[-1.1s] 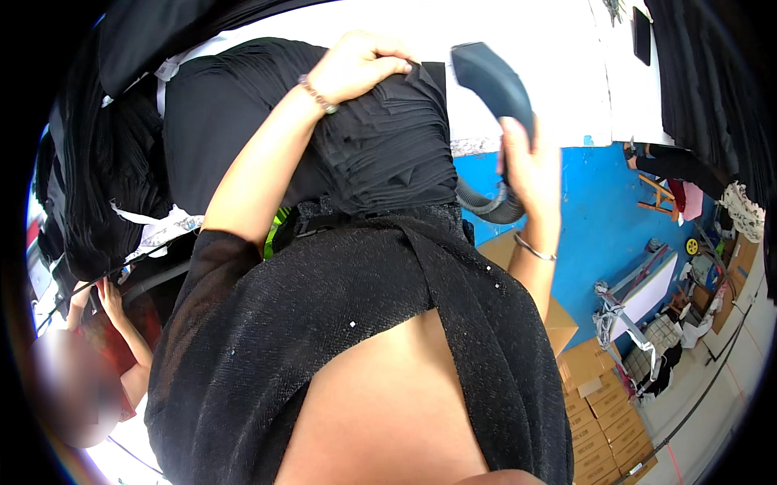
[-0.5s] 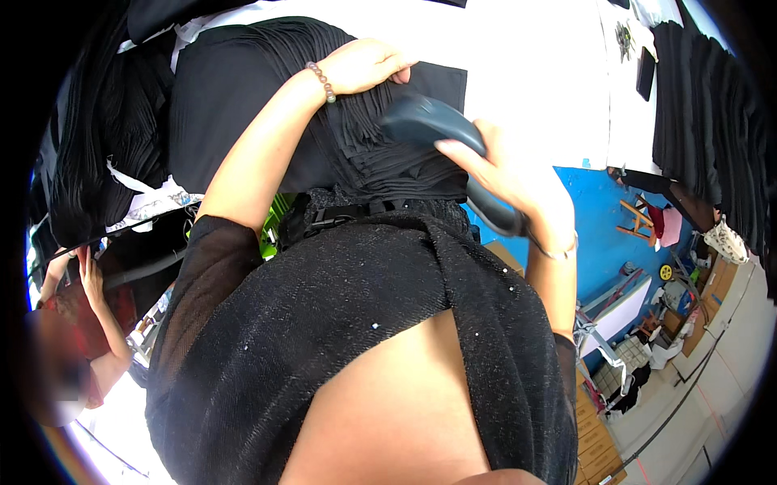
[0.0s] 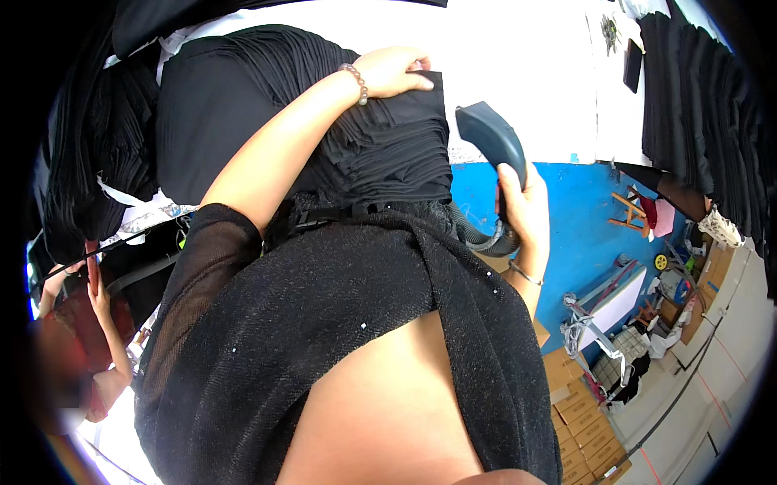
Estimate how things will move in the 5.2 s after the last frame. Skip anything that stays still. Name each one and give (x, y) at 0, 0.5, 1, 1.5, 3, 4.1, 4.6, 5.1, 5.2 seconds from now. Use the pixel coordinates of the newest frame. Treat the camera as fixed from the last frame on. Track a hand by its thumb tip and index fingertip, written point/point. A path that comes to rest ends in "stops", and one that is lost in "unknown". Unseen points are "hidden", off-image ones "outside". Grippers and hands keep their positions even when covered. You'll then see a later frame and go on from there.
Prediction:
dark blue hose nozzle tool: (499, 141) (470, 101) (529, 106) (423, 133) (363, 138) (543, 180) (529, 168) (582, 150) (543, 166)
stack of black fabric pieces: (303, 118) (302, 119) (305, 122) (282, 130) (279, 122) (327, 109) (334, 117) (337, 131) (343, 138)
left hand: (423, 83)/(421, 69) (422, 82)/(426, 80) (391, 67)/(413, 67) (367, 100)/(374, 91) (381, 66)/(383, 62) (353, 109)/(358, 19) (365, 90)/(377, 89) (347, 110)/(373, 89) (351, 116)/(378, 92)
right hand: (492, 161)/(494, 160) (477, 117)/(477, 132) (520, 130)/(518, 132) (434, 151)/(462, 142) (361, 165)/(402, 155) (540, 200)/(539, 203) (527, 185)/(516, 187) (574, 174)/(553, 173) (548, 188)/(540, 168)

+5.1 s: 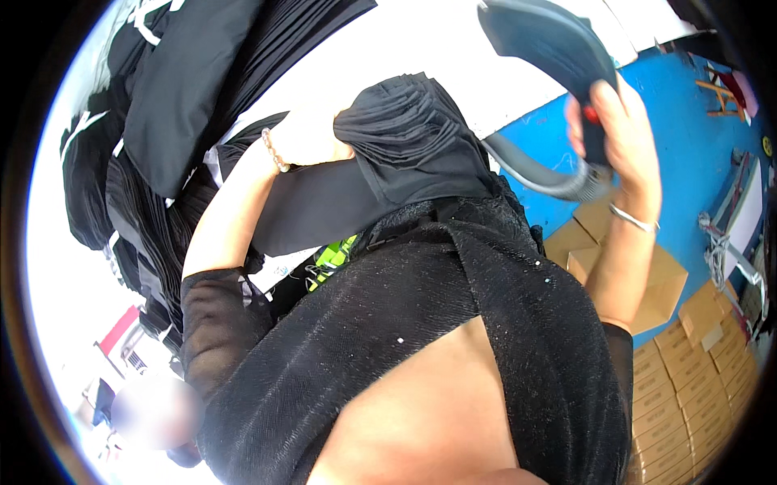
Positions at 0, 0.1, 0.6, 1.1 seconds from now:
dark blue hose nozzle tool: (567, 55) (532, 102) (571, 31) (667, 63)
stack of black fabric pieces: (354, 170) (361, 174) (381, 168) (277, 116)
left hand: (351, 150)/(364, 118) (355, 154)/(367, 120) (336, 158)/(331, 106) (197, 238)/(203, 206)
right hand: (570, 90)/(557, 101) (548, 126)/(537, 104) (595, 73)/(581, 73) (682, 90)/(660, 100)

